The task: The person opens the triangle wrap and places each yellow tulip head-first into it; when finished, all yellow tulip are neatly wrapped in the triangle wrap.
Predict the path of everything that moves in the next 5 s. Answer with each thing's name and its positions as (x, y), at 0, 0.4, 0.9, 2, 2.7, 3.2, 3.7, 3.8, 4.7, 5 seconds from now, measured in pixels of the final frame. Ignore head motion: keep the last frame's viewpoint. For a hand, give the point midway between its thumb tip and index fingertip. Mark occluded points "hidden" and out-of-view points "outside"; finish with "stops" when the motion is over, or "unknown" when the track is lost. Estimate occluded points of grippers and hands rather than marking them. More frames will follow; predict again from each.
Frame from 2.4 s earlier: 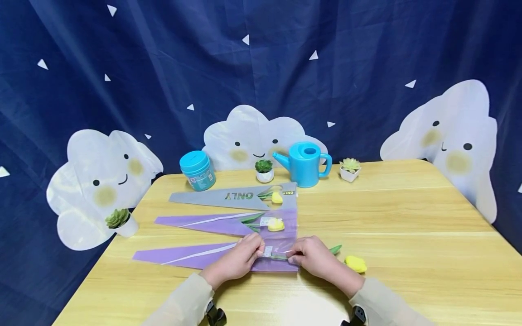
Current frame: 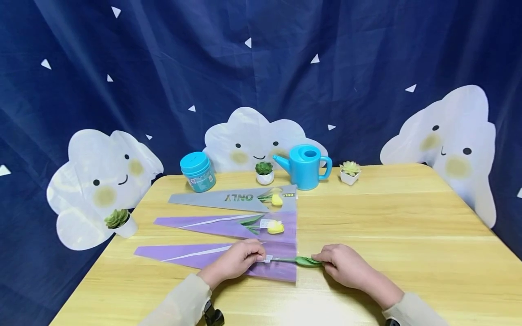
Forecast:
yellow tulip with green stem and leaves: (306, 262) (301, 261) (294, 261) (291, 262) (293, 263) (292, 266) (291, 267) (291, 267) (286, 264) (283, 264)
left hand: (262, 261) (263, 261) (266, 262) (270, 262) (268, 261) (268, 262) (268, 264) (269, 264) (273, 260) (273, 260)
right hand: (318, 262) (314, 261) (307, 263) (298, 265) (305, 265) (306, 268) (307, 269) (308, 269) (302, 262) (298, 262)

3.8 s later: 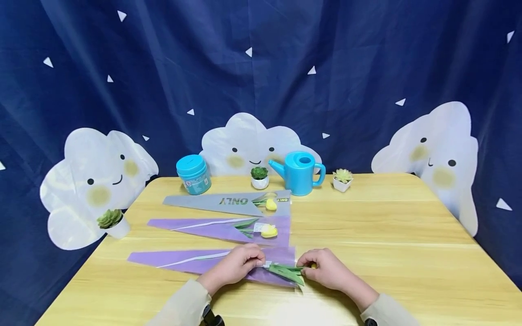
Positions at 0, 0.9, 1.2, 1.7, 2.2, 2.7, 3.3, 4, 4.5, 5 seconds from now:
yellow tulip with green stem and leaves: (283, 270) (279, 267) (276, 267) (274, 268) (273, 268) (272, 268) (268, 267) (265, 266) (264, 266) (258, 265)
right hand: (300, 273) (294, 266) (290, 266) (287, 265) (298, 268) (299, 266) (290, 265) (287, 265) (292, 267) (283, 264)

